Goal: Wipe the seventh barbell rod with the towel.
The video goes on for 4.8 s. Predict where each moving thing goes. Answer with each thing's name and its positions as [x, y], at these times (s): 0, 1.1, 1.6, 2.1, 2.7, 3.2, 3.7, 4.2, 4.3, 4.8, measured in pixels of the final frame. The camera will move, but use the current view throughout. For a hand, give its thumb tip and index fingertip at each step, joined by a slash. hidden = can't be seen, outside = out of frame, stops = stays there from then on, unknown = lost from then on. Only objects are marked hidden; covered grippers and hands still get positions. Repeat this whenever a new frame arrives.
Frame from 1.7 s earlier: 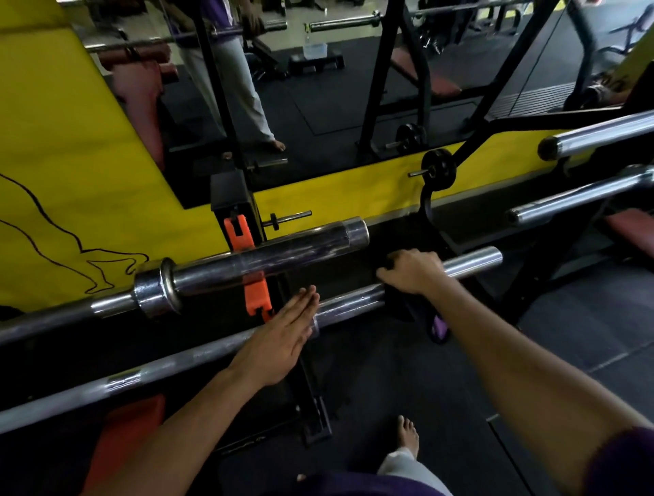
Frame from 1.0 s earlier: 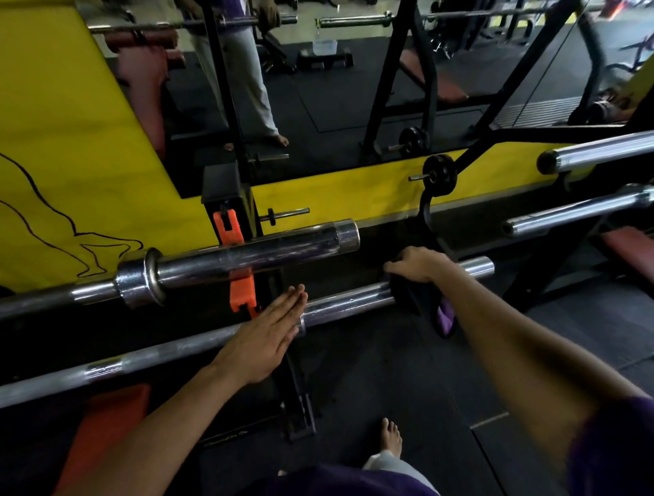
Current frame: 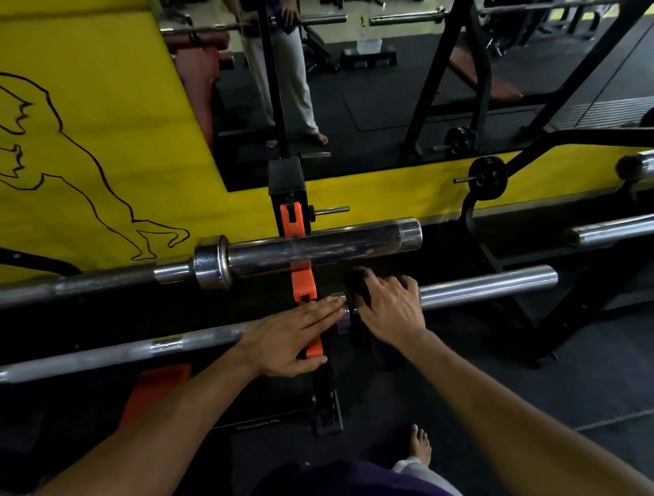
purple and black towel: [376, 319] [370, 315] [418, 326] [380, 312] [426, 418] [414, 382] [443, 393] [530, 336] [530, 310] [487, 296]
left hand: [328, 353]/[338, 302] [327, 344]/[336, 301] [327, 344]/[338, 302] [327, 344]/[337, 301] [359, 355]/[360, 307] [408, 366]/[407, 337] [453, 363]/[450, 312] [384, 307]/[387, 274] [380, 307]/[383, 272] [375, 306]/[380, 275]
right hand: [356, 294]/[361, 283] [351, 303]/[352, 286] [375, 278]/[385, 277] [372, 336]/[364, 306] [437, 375]/[431, 348] [442, 382]/[449, 340] [455, 369]/[437, 358] [581, 314]/[541, 312] [585, 295]/[542, 286] [534, 290]/[504, 272]

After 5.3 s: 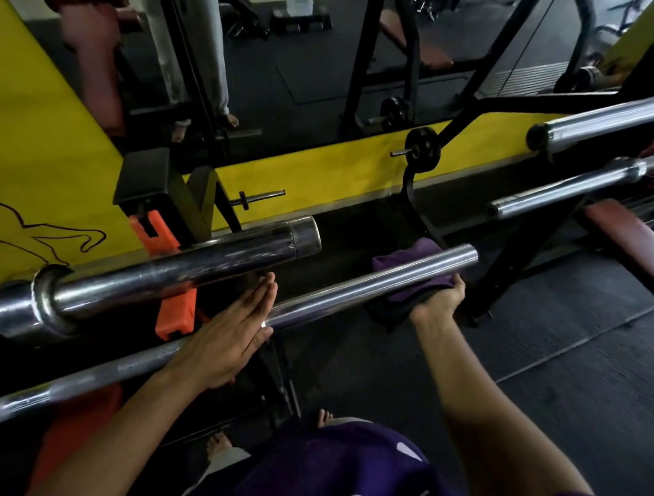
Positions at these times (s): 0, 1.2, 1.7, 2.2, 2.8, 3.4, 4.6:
purple and black towel: [412, 284] [370, 295] [392, 286] [371, 294] [316, 324] [292, 330] [346, 351]
left hand: [272, 329]/[273, 284] [259, 338]/[256, 292] [258, 338]/[257, 294] [258, 338]/[257, 294] [257, 336]/[256, 293] [257, 336]/[256, 294] [244, 347]/[244, 303]
right hand: [456, 274]/[426, 257] [411, 284]/[384, 268] [420, 282]/[393, 263] [410, 284]/[381, 265] [347, 305]/[315, 297] [324, 306]/[295, 302] [377, 321]/[358, 318]

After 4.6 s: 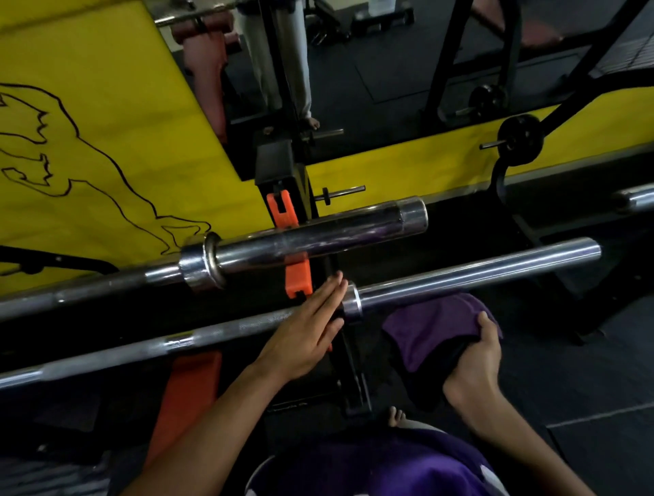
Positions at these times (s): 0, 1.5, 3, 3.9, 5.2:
purple and black towel: [437, 337] [349, 315] [336, 363] [340, 387] [309, 386]
left hand: [342, 320]/[343, 280] [281, 333]/[298, 300] [281, 327]/[300, 303] [276, 326]/[296, 300] [219, 340]/[245, 317]
right hand: [475, 311]/[451, 307] [319, 282]/[331, 257] [369, 317]/[349, 316] [351, 322]/[347, 319] [291, 324]/[307, 323]

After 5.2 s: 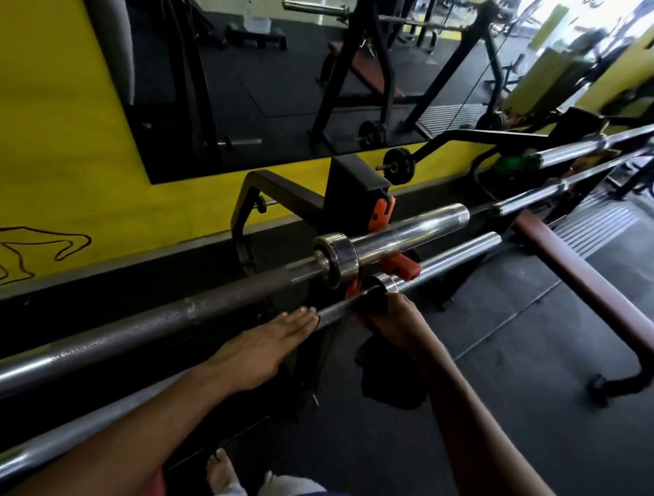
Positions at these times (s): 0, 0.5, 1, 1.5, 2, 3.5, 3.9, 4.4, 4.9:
purple and black towel: [388, 358] [393, 352] [369, 334] [342, 346] [292, 350] [349, 314] [288, 361] [325, 343] [313, 326]
left hand: [275, 346]/[316, 314] [265, 349]/[302, 322] [202, 385]/[231, 352] [193, 393]/[233, 357] [193, 387]/[234, 355] [196, 390]/[232, 356] [191, 388]/[233, 356] [205, 389]/[234, 353] [201, 384]/[229, 352]
right hand: [358, 312]/[365, 310] [386, 308]/[386, 296] [362, 316]/[363, 298] [332, 332]/[330, 315] [274, 385]/[271, 337] [330, 318]/[334, 302] [280, 364]/[277, 340] [367, 335]/[354, 318] [345, 324]/[325, 303]

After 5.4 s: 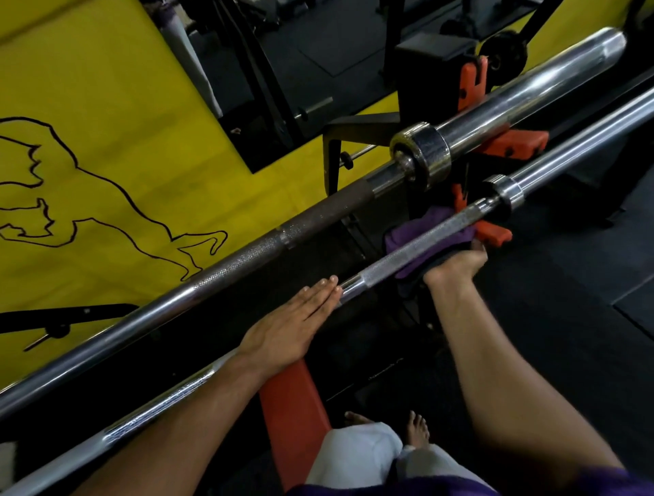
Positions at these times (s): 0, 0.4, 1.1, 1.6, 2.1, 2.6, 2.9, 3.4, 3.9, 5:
purple and black towel: [427, 245] [368, 295] [386, 278] [444, 330] [407, 283] [374, 301] [371, 299] [369, 295] [371, 296] [330, 309]
left hand: [303, 326]/[334, 285] [304, 324]/[334, 284] [299, 329]/[332, 286] [317, 321]/[325, 284] [286, 340]/[272, 305] [276, 345]/[257, 312] [275, 344]/[257, 311] [274, 344]/[258, 311] [275, 345]/[259, 312] [232, 368]/[214, 337]
right hand: [480, 237]/[452, 209] [404, 272]/[371, 262] [429, 259]/[395, 250] [466, 266]/[434, 283] [387, 276]/[386, 259] [311, 298]/[335, 283] [338, 316]/[335, 289] [350, 313]/[338, 293] [340, 316]/[345, 283] [327, 328]/[310, 268]

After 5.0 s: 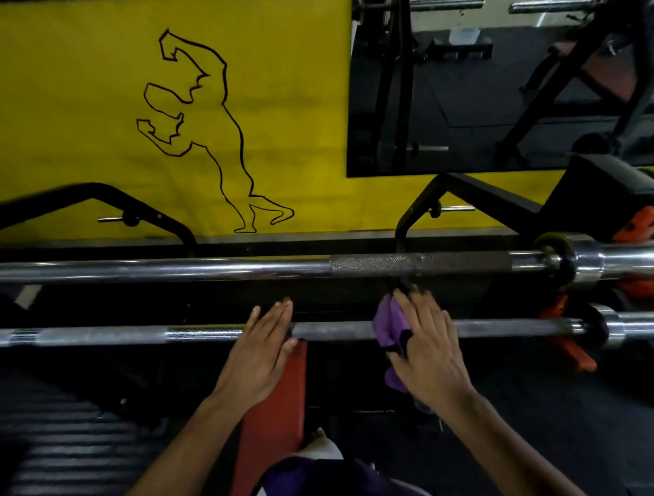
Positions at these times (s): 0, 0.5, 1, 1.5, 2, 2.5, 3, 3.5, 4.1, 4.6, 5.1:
purple and black towel: [399, 337] [404, 350] [323, 332] [400, 333] [342, 332] [339, 331] [359, 338] [396, 390] [287, 347] [355, 374] [315, 365]
left hand: [292, 337]/[287, 304] [259, 325]/[248, 301] [255, 323]/[245, 300] [247, 323]/[241, 295] [245, 323]/[241, 296] [183, 317]/[147, 318] [183, 317]/[150, 311] [187, 317]/[161, 306] [179, 313]/[168, 294] stops
right hand: [386, 351]/[400, 294] [386, 354]/[377, 310] [294, 339]/[282, 309] [381, 364]/[362, 314] [323, 359]/[300, 311] [307, 350]/[287, 314] [364, 382]/[315, 344] [430, 362]/[410, 354] [339, 333]/[312, 315] [401, 350]/[380, 335] [354, 321]/[322, 335]

